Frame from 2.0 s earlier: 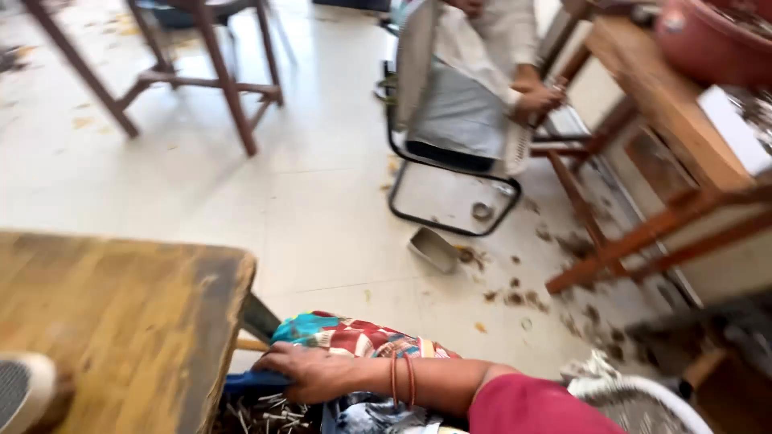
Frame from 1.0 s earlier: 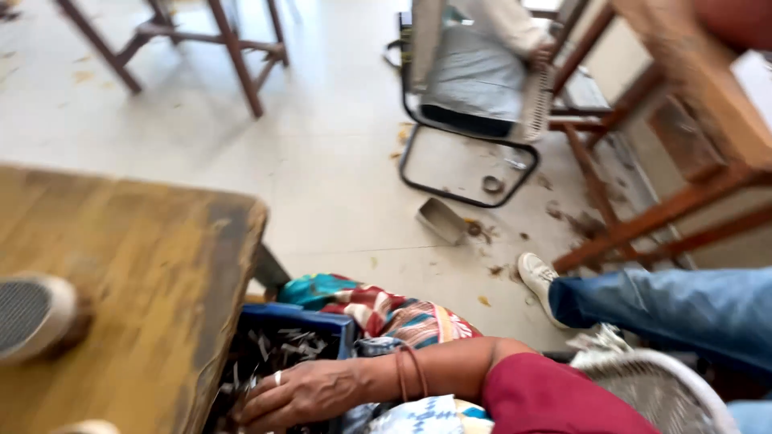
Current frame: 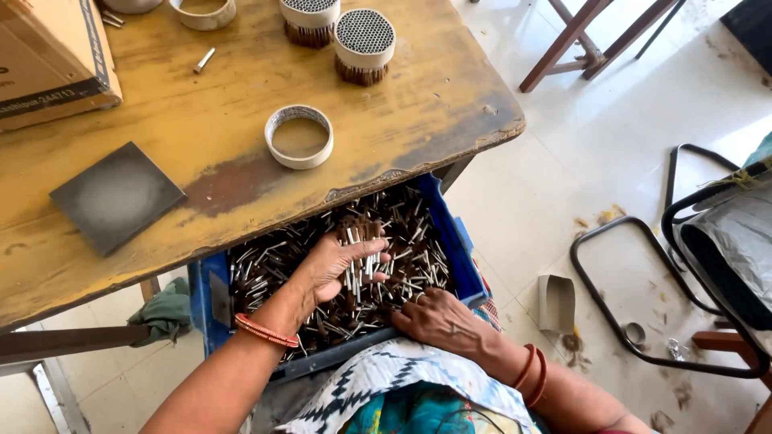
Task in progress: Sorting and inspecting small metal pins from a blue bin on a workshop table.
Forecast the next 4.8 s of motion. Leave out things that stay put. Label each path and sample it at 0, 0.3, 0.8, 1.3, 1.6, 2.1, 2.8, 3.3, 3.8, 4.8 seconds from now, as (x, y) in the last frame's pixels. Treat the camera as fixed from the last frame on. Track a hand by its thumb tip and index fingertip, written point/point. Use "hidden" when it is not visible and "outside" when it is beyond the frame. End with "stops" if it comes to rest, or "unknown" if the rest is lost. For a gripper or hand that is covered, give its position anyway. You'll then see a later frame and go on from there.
bundle of metal pins with brown bristles: (359, 247) (366, 245) (376, 237) (366, 245) (364, 235) (366, 236) (364, 239) (376, 240) stops
blue plastic bin of pins: (338, 275) (352, 261) (360, 266) stops
left hand: (378, 241)/(380, 232) (385, 248)/(383, 238) (396, 254)/(389, 229) (377, 228)/(380, 222) (366, 222)/(373, 224) (379, 232)/(384, 229) (374, 235)/(378, 226) (390, 257)/(387, 232) (390, 249)/(392, 232) (381, 233)/(386, 222)
right hand: (411, 321)/(400, 307) (414, 322)/(403, 302) (393, 242)/(389, 225) (391, 245)/(391, 230) (379, 273)/(357, 261) (373, 276)/(370, 254) (374, 264)/(371, 242) (376, 264)/(381, 215) (390, 235)/(387, 228) (388, 248)/(386, 240)

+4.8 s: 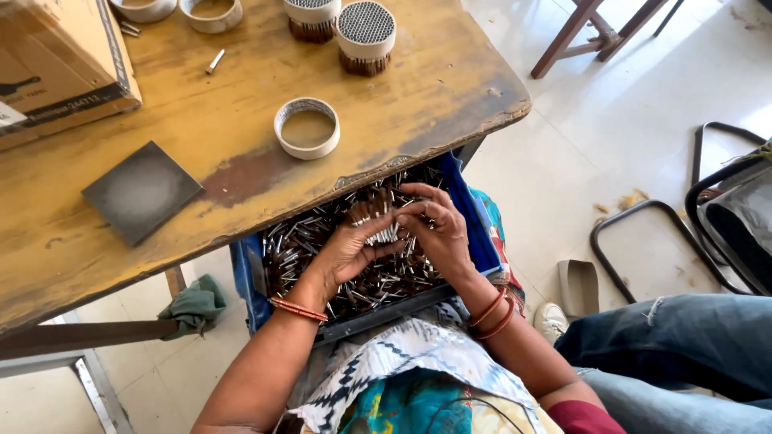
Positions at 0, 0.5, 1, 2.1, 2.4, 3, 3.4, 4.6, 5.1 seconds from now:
bundle of metal pins with brown bristles: (376, 222) (382, 230) (396, 235) (378, 225) (377, 228) (383, 236) (379, 222) (374, 232) (379, 217)
left hand: (386, 217)/(392, 207) (392, 235)/(390, 208) (406, 250)/(396, 198) (386, 221)/(389, 211) (388, 234)/(389, 216) (393, 246)/(391, 217) (400, 235)/(395, 207) (395, 251)/(397, 222) (393, 235)/(388, 211)
right hand: (393, 232)/(391, 224) (388, 233)/(383, 215) (394, 231)/(392, 218) (402, 245)/(395, 228) (373, 265)/(372, 215) (379, 264)/(377, 215) (411, 214)/(409, 208) (376, 265)/(369, 210) (382, 257)/(392, 201)

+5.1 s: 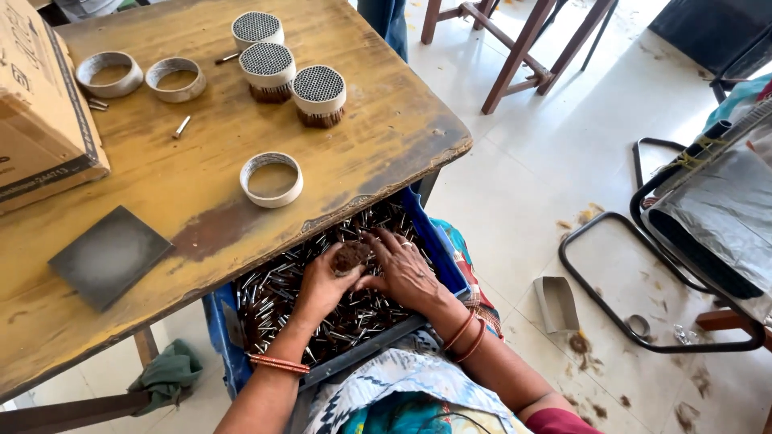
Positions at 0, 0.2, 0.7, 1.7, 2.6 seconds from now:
bundle of metal pins with brown bristles: (350, 257) (367, 269) (381, 225) (278, 188) (278, 188)
blue plastic bin of pins: (333, 289) (333, 289) (333, 289) (333, 289) (335, 307)
left hand: (365, 273)/(358, 250) (380, 284)/(359, 224) (297, 209)/(227, 151) (301, 252)/(250, 187) (371, 283)/(351, 238)
right hand: (354, 294)/(358, 240) (351, 284)/(361, 250) (374, 181)/(368, 204) (303, 212)/(295, 158) (402, 340)/(382, 331)

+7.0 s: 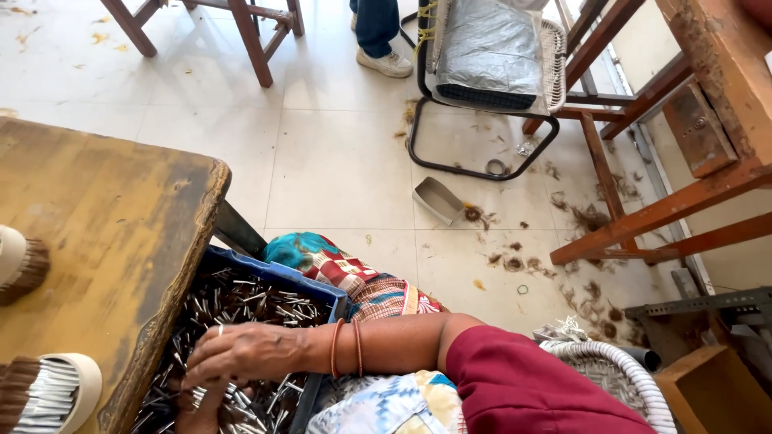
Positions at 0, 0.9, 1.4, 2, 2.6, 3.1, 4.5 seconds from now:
handful of metal pins with brown bristles: (223, 393) (174, 419) (176, 413) (171, 398) (164, 397) (151, 396) (150, 397)
right hand: (226, 389)/(192, 393) (181, 402)/(132, 422) (185, 427)/(157, 419) (183, 397)/(158, 406) (179, 432)/(117, 394) (178, 394)/(148, 407) (163, 413)/(138, 396)

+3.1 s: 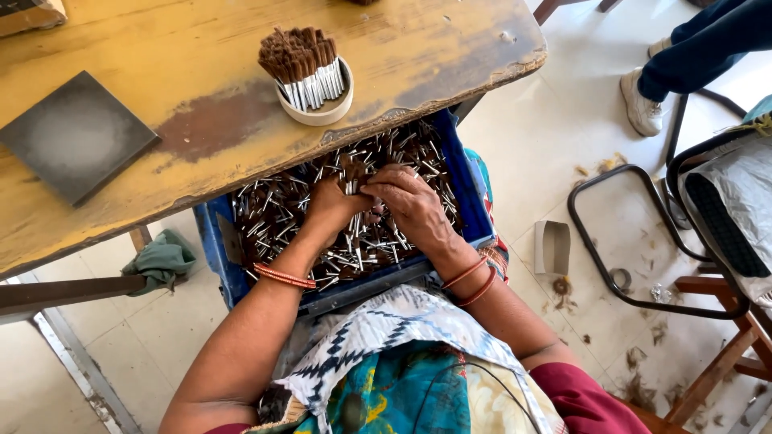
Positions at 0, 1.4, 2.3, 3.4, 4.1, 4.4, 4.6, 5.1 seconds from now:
handful of metal pins with brown bristles: (353, 176) (357, 177) (366, 196) (346, 193) (353, 189) (355, 194) (354, 191) (359, 185)
left hand: (375, 198)/(372, 181) (378, 190)/(376, 178) (383, 206)/(379, 186) (361, 174)/(365, 172) (368, 180)/(370, 175) (377, 195)/(379, 179) (371, 186)/(373, 178) (381, 196)/(381, 182)
right hand: (381, 197)/(366, 184) (373, 199)/(375, 172) (377, 197)/(372, 174) (365, 215)/(362, 188) (375, 206)/(368, 186) (351, 239)/(349, 168) (361, 224)/(388, 160) (371, 200)/(407, 141)

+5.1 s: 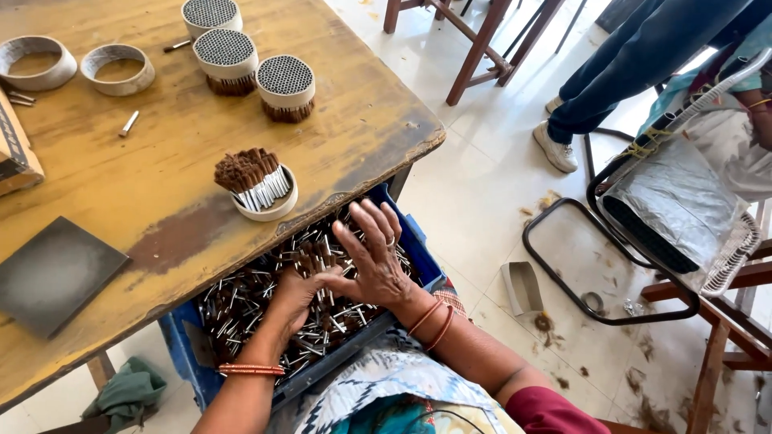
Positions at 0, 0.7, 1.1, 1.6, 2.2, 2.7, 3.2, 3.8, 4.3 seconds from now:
handful of metal pins with brown bristles: (314, 265) (309, 271) (299, 279) (304, 286) (300, 292) (307, 281) (315, 273) (287, 286) (289, 274)
left hand: (334, 270)/(334, 258) (317, 276)/(313, 266) (306, 265)/(304, 253) (301, 265)/(300, 258) (314, 276)/(314, 268) (322, 278)/(322, 272) (334, 281)/(332, 265) (295, 268)/(299, 256) (293, 256)/(299, 254)
right hand: (317, 276)/(334, 221) (322, 293)/(306, 280) (323, 282)/(308, 268) (307, 243)/(293, 222) (326, 260)/(313, 246) (341, 334)/(377, 320) (317, 286)/(315, 273) (296, 291)/(289, 268) (304, 311)/(279, 279)

